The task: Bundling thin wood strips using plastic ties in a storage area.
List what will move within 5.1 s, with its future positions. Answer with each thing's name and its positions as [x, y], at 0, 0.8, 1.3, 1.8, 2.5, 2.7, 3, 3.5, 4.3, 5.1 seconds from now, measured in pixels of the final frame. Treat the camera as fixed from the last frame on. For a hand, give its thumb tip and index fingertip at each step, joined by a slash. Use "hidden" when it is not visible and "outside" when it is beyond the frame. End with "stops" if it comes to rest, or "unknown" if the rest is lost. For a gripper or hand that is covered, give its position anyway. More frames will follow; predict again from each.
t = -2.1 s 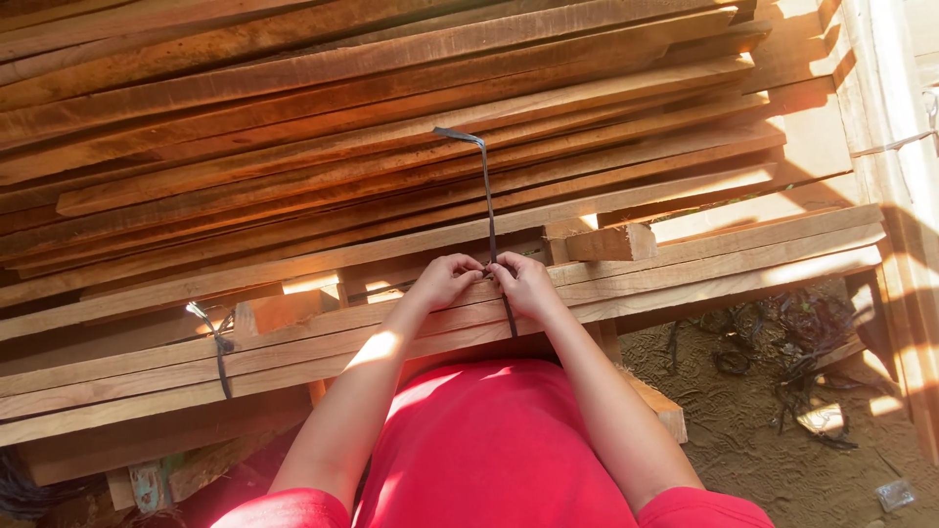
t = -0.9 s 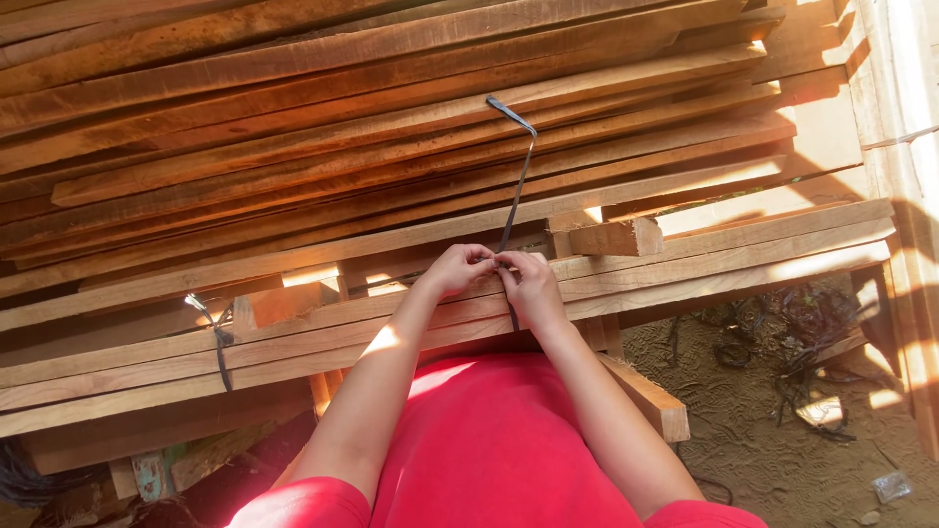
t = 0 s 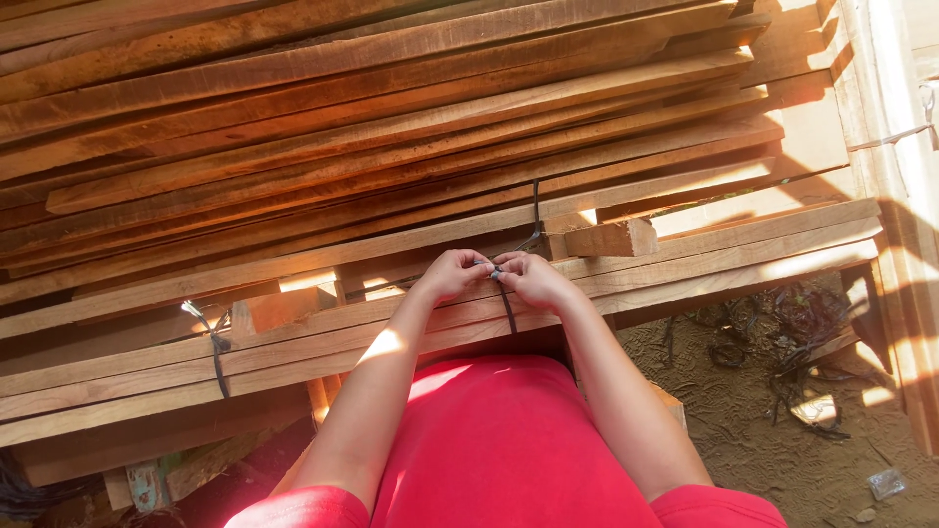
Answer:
tied bundle of thin wood strips: [405, 329] [405, 329] [405, 329] [405, 329] [405, 329] [405, 329] [405, 329] [405, 329] [405, 329] [413, 311]
black plastic tie: [496, 270] [497, 263] [498, 268] [504, 267] [504, 261] [505, 267] [505, 268] [510, 267] [498, 275] [537, 241]
left hand: [490, 271]/[491, 267] [491, 260]/[495, 260] [486, 250]/[483, 249] [499, 250]/[492, 247] [506, 240]/[504, 245] [500, 237]/[502, 241] [500, 235]/[504, 240] [492, 231]/[502, 239] [487, 241]/[492, 241] [422, 269]/[412, 273]
right hand: [500, 279]/[495, 281] [502, 268]/[492, 265] [504, 287]/[497, 285] [495, 283]/[505, 282] [505, 276]/[515, 287] [505, 282]/[515, 296] [509, 288]/[515, 297] [527, 262]/[522, 267] [507, 283]/[499, 298] [473, 248]/[490, 252]

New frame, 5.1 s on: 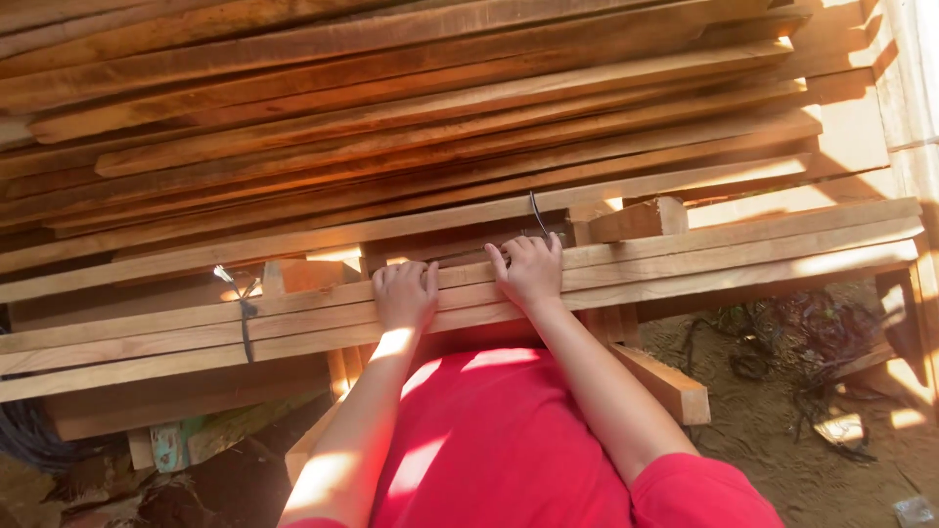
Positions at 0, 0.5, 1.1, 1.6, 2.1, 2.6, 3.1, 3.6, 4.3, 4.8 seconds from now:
tied bundle of thin wood strips: [433, 301] [431, 301] [401, 304] [402, 308] [410, 306] [417, 334] [402, 348] [409, 353] [408, 332] [401, 334]
black plastic tie: [552, 246] [548, 247] [524, 254] [523, 259] [529, 269] [557, 306] [555, 352] [567, 361] [569, 331] [537, 337]
left hand: [436, 266]/[425, 271] [439, 268]/[431, 273] [372, 350]/[392, 352] [354, 277]/[388, 318] [363, 300]/[395, 317] [358, 350]/[394, 358] [383, 353]/[395, 353] [398, 366]/[404, 371] [396, 345]/[406, 352] [388, 336]/[404, 336]
right hand: [488, 249]/[504, 254] [492, 253]/[505, 263] [456, 329]/[457, 256] [479, 336]/[461, 263] [470, 318]/[480, 280] [483, 358]/[483, 304] [473, 367]/[473, 323] [485, 376]/[480, 329] [476, 342]/[465, 303] [435, 343]/[458, 316]

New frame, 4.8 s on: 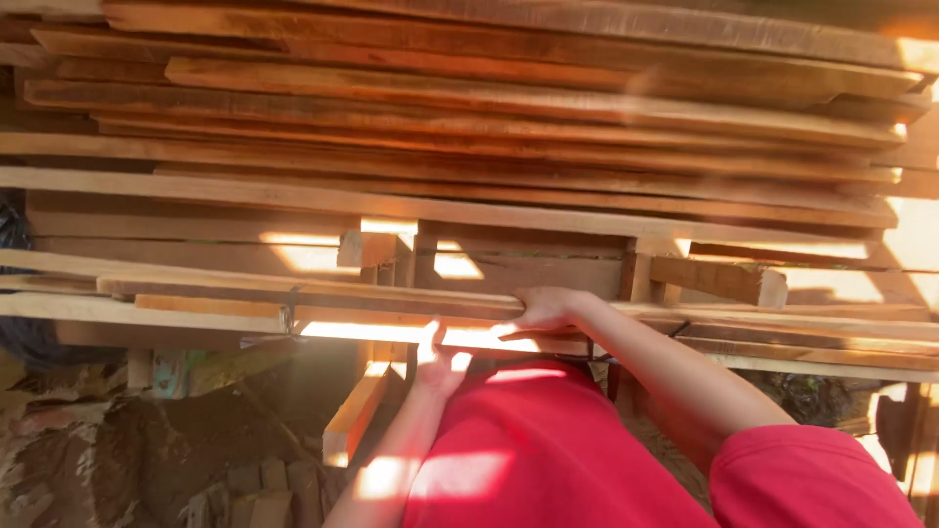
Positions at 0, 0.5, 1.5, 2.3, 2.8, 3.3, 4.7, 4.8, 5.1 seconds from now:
tied bundle of thin wood strips: [464, 321] [459, 313] [465, 291] [460, 299] [455, 297] [453, 293] [452, 287] [451, 291] [448, 299]
black plastic tie: [599, 346] [595, 313] [634, 304] [598, 290] [590, 292] [583, 281] [583, 281] [583, 284] [580, 290]
left hand: [436, 313]/[447, 314] [436, 276]/[440, 297] [382, 330]/[418, 323] [401, 317]/[427, 311] [394, 296]/[414, 300] [371, 300]/[401, 298] [367, 303]/[387, 306] [366, 299]/[388, 301] [351, 330]/[381, 309]
right hand: [497, 336]/[513, 305] [525, 326]/[510, 294] [533, 326]/[529, 274] [523, 301]/[529, 274] [515, 290]/[540, 279] [563, 271]/[579, 264] [564, 276]/[587, 271] [571, 263]/[583, 261] [569, 280]/[579, 254]

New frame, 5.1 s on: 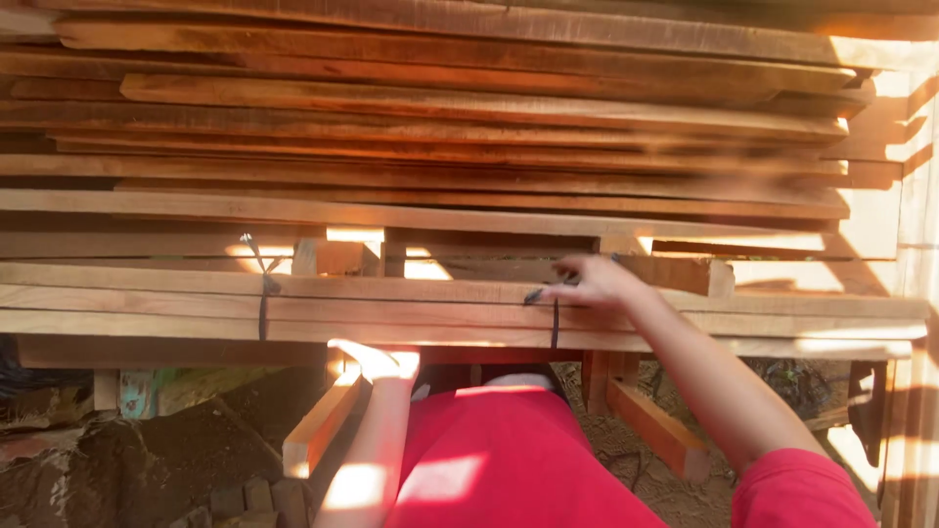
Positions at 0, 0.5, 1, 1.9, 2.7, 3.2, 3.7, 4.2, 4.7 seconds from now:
tied bundle of thin wood strips: [428, 312] [426, 327] [443, 303] [664, 443] [812, 404] [882, 406] [912, 383] [885, 346] [872, 327]
black plastic tie: [556, 305] [556, 325] [590, 299] outside outside outside outside [806, 472] [779, 447]
left hand: [331, 341]/[363, 323] [322, 333]/[351, 324] [333, 344]/[369, 327] [558, 476]/[499, 394] [849, 371]/[769, 319] outside/[879, 299] outside/[924, 301] outside/[881, 240] outside/[867, 206]
right hand: [545, 294]/[555, 271] [530, 325]/[547, 317] [561, 302]/[581, 291] [883, 518]/[865, 472] outside outside [814, 493]/[770, 495] [813, 457]/[745, 443] [796, 443]/[725, 430]

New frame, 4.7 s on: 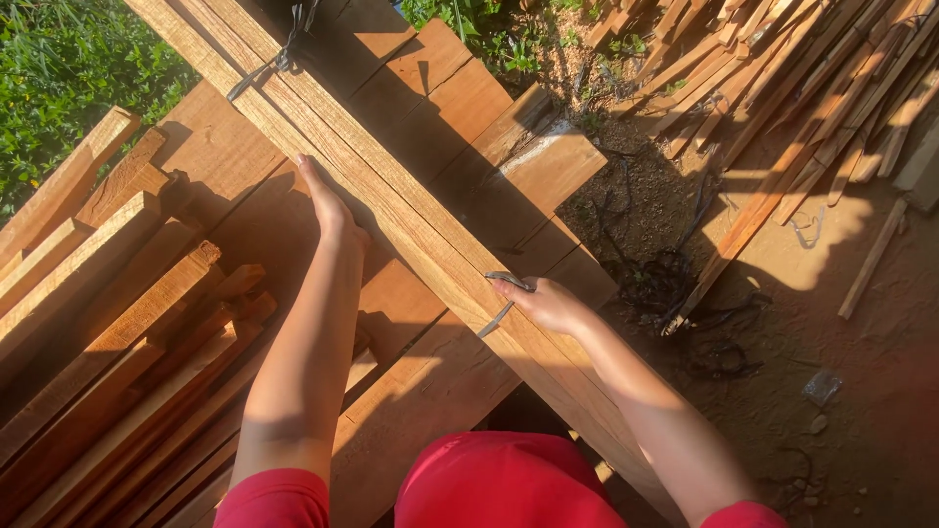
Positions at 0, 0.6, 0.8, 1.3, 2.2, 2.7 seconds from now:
black plastic tie: [509, 295] [508, 276] [509, 279] [500, 291] [490, 303] [491, 297]
left hand: [288, 141]/[321, 176] [356, 163]/[356, 174] [351, 169]/[356, 179] [367, 181]/[319, 192] [391, 152]/[303, 142] [357, 162]/[337, 184]
right hand: [495, 289]/[512, 308] [486, 323]/[520, 248] [487, 326]/[520, 254] [480, 335]/[509, 268] [471, 343]/[497, 276] [499, 324]/[497, 270]

